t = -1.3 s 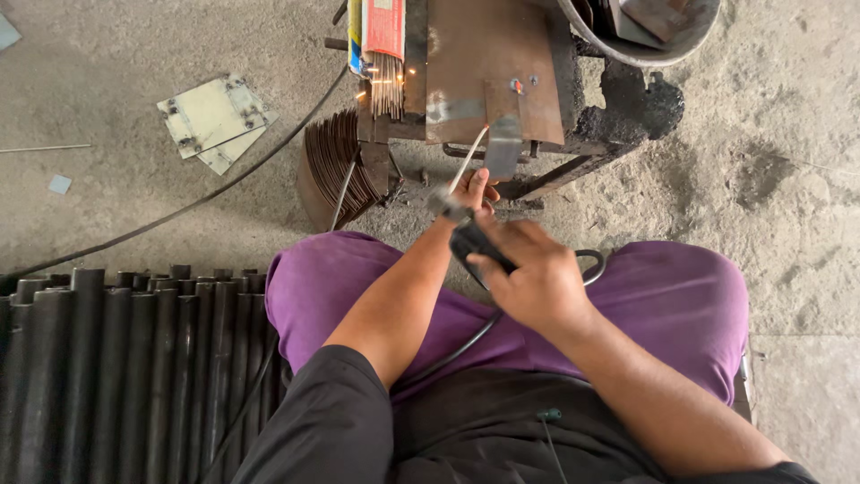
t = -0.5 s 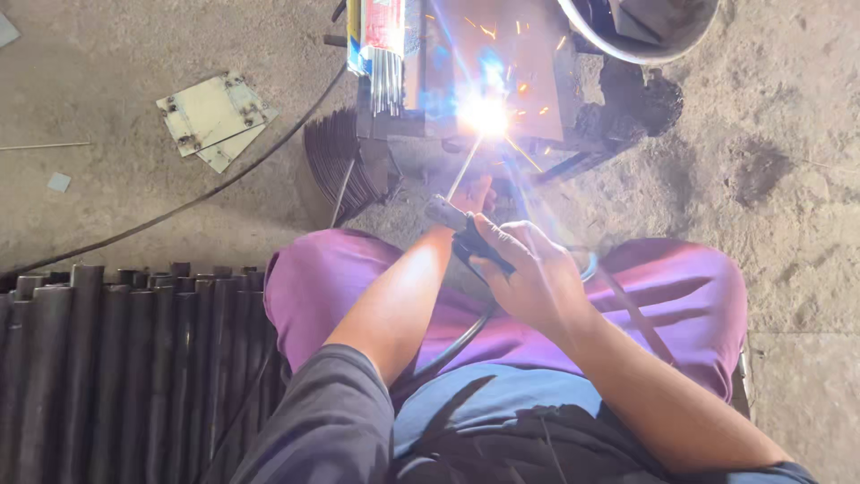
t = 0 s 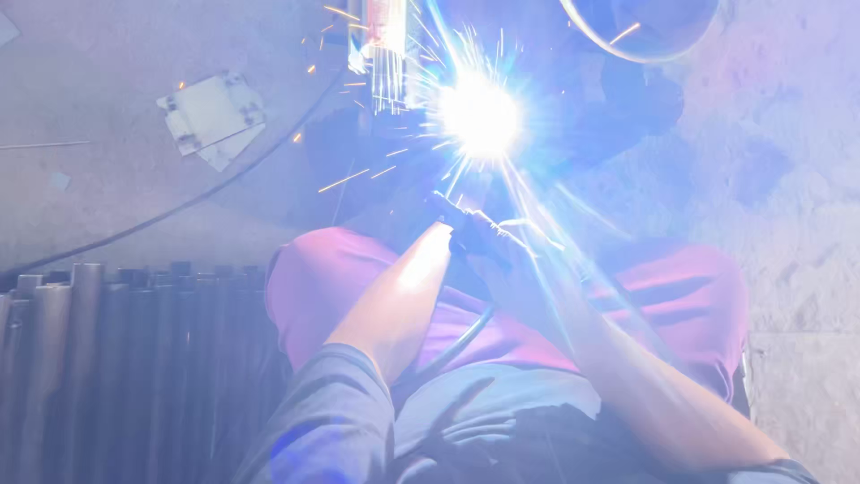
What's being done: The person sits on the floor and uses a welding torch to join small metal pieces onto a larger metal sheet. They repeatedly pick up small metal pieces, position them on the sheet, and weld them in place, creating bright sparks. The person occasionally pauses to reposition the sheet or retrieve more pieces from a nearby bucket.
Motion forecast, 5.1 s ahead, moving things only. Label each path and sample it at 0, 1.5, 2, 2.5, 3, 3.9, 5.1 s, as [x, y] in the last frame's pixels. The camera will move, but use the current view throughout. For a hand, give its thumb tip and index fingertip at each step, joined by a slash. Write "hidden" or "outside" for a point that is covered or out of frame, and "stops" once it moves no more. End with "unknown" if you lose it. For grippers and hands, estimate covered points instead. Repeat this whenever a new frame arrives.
black welding electrode holder: [473, 235] [470, 227] [467, 226] [466, 225] [625, 167] [611, 200] [607, 205]
left hand: [490, 175]/[493, 188] [481, 175]/[488, 181] [481, 173]/[479, 193] [477, 175]/[477, 192] [485, 175]/[461, 191] [481, 176]/[447, 185] [480, 175]/[444, 178]
right hand: [476, 263]/[476, 216] [474, 255]/[477, 206] [471, 253]/[472, 204] [468, 251]/[469, 202] [615, 185]/[632, 152] [588, 212]/[613, 176] [584, 215]/[603, 190]

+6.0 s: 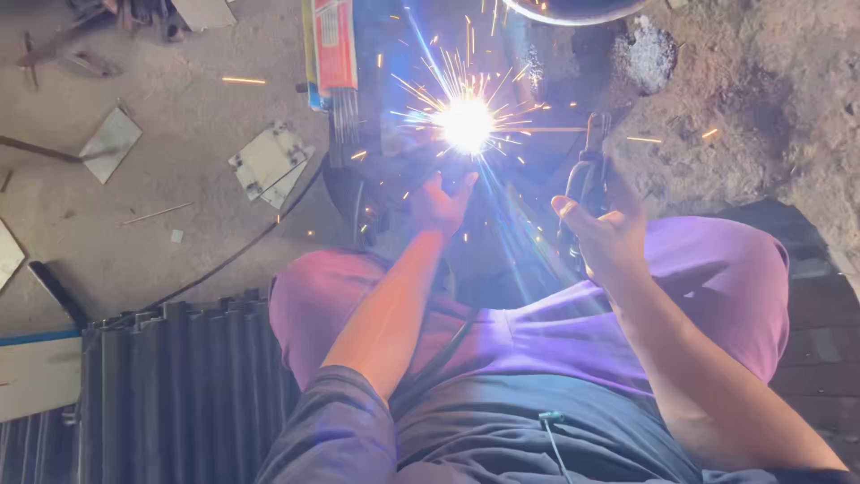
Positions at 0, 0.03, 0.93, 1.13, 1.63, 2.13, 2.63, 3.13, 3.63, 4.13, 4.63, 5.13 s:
black welding electrode holder: [585, 180] [584, 180] [594, 173] [584, 164] [580, 161] [576, 166] [578, 162] [577, 161] [577, 163] [570, 165] [566, 166] [552, 131]
left hand: [475, 177]/[440, 177] [476, 174]/[436, 170] [473, 177]/[450, 193] [478, 182]/[453, 194] [480, 188]/[454, 198] [480, 188]/[453, 199] [482, 188]/[446, 187] [481, 188]/[460, 188] [484, 187]/[458, 191] [483, 185]/[460, 203] [482, 185]/[456, 197] [498, 222]/[476, 184]
right hand: [558, 202]/[575, 167] [558, 204]/[575, 168] [562, 190]/[585, 159] [553, 186]/[574, 162] [555, 192]/[573, 159] [552, 187]/[565, 164] [555, 187]/[568, 160] [553, 185]/[563, 168] [552, 189]/[564, 164] [548, 187]/[560, 163] [544, 185]/[559, 153] [540, 177]/[567, 114]

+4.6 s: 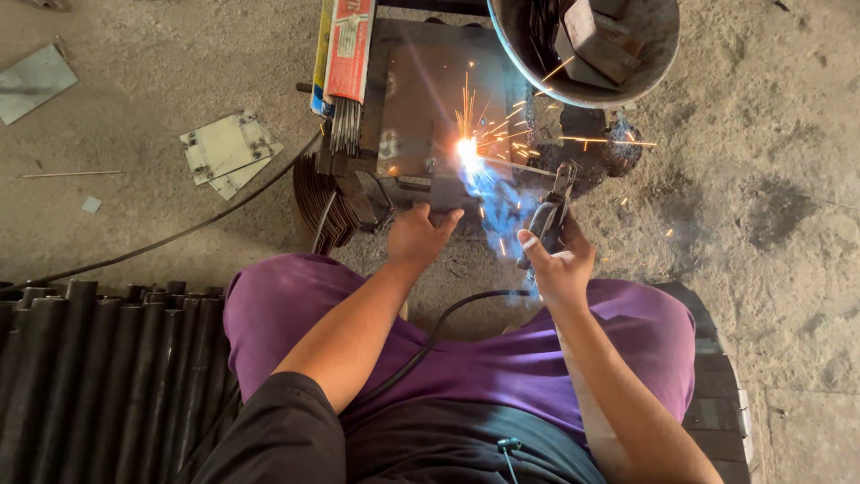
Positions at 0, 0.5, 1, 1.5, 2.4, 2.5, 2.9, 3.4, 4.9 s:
black welding electrode holder: [547, 219] [556, 188] [399, 216] [407, 218] [402, 193] [404, 192] [406, 193] [405, 199] [406, 219]
left hand: [460, 214]/[430, 219] [471, 253]/[458, 213] [461, 274]/[460, 265] [459, 280]/[457, 268] [451, 280]/[451, 273] [453, 281]/[454, 273] [462, 280]/[461, 273] [468, 276]/[467, 272] [464, 274]/[459, 262]
right hand: [524, 231]/[543, 206] [535, 224]/[572, 177] [413, 236]/[408, 206] [411, 220]/[408, 188] [412, 220]/[414, 183] [416, 218]/[417, 186] [417, 220]/[418, 185] [417, 221]/[415, 188] [419, 240]/[417, 209]

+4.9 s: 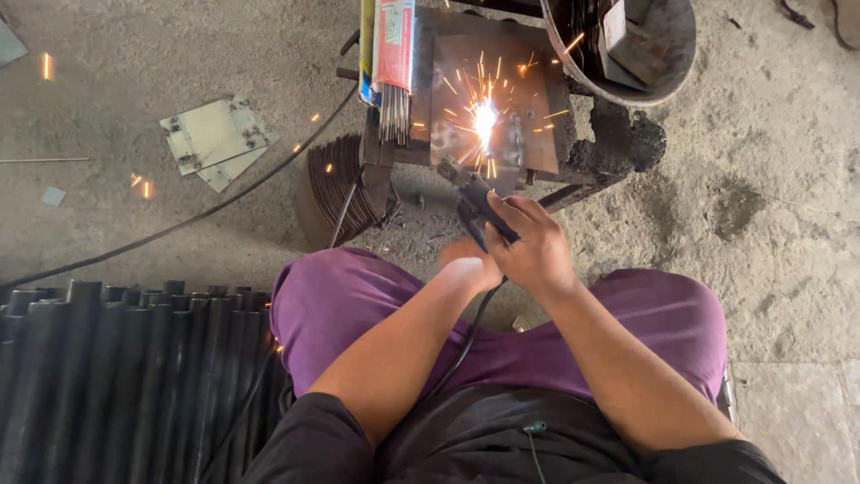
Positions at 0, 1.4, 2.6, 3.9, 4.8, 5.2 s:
black welding electrode holder: [478, 204] [476, 198] [480, 198] [593, 164] [590, 158] [585, 160]
rusty metal sheet with welded bracket: [492, 104] [492, 104] [492, 104] [514, 123] stops
left hand: [500, 260]/[489, 249] [492, 261]/[485, 252] [489, 246]/[478, 239] [391, 134]/[402, 167] [390, 184]/[399, 170] [390, 182]/[394, 161]
right hand: [490, 225]/[492, 194] [486, 222]/[493, 197] [492, 223]/[496, 189] [563, 183]/[601, 143] [565, 182]/[594, 141] [559, 183]/[589, 141]

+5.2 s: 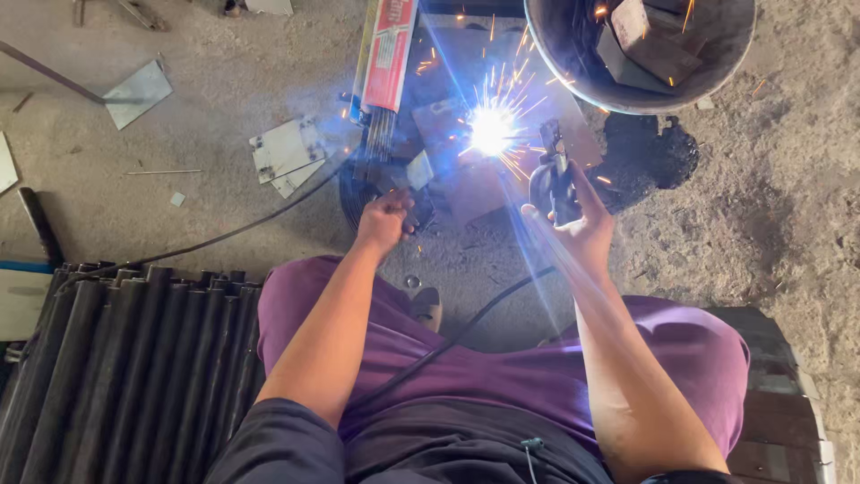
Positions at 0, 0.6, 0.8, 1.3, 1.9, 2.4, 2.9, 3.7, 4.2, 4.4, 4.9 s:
black welding electrode holder: [556, 181] [556, 181] [553, 180] [556, 177] [556, 181] [745, 218] [730, 419] hidden hidden hidden hidden
rusty metal sheet with welded bracket: [497, 151] [498, 145] [496, 144] [501, 143] [499, 143] [499, 142] [487, 139] [536, 150] [661, 234] [703, 259] outside
left hand: [403, 212]/[409, 193] [403, 211]/[408, 191] [404, 210]/[408, 191] [403, 207]/[410, 191] [404, 206]/[412, 188] [405, 194]/[407, 191] [397, 170]/[405, 183] [447, 115]/[458, 137] [561, 120]/[550, 156] [651, 123]/[647, 154] [812, 172]/[769, 212]
right hand: [529, 208]/[558, 160] [529, 203]/[563, 157] [527, 204]/[558, 160] [531, 199]/[565, 154] [529, 203]/[547, 163] [769, 206]/[733, 200] [735, 397]/[710, 385] [704, 378]/[673, 393] [792, 359]/[732, 363] [834, 365]/[764, 327] outside

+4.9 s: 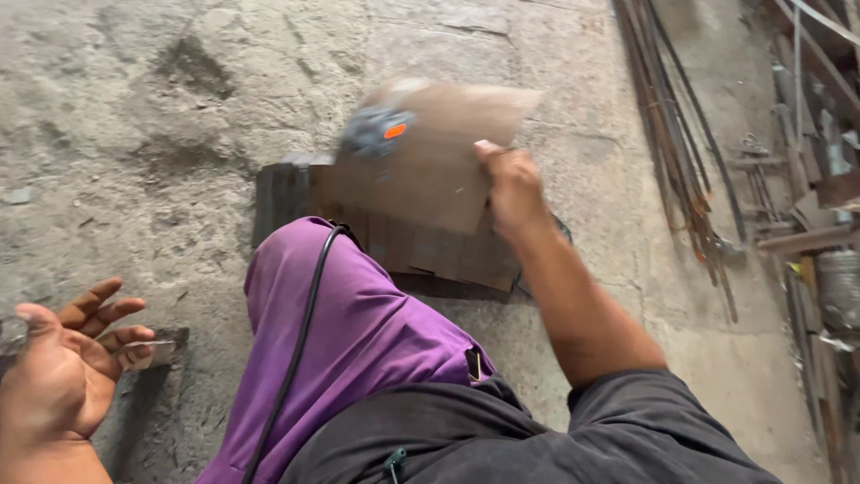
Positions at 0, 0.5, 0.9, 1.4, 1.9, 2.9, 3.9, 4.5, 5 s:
rusty metal sheet with welded bracket: [427, 152] [578, 181] [520, 229] [517, 254] [517, 254] hidden hidden hidden hidden
left hand: [25, 299]/[117, 286] [67, 301]/[130, 296] [42, 343]/[100, 343] [47, 353]/[88, 350] [31, 443]/[62, 427] outside outside outside outside
right hand: [484, 144]/[480, 150] [614, 177]/[597, 183] [528, 245]/[507, 253] [490, 251]/[486, 262] [349, 188]/[346, 178] [227, 460]/[206, 443] [222, 464]/[205, 451] [206, 479]/[186, 463] [156, 402]/[125, 389]

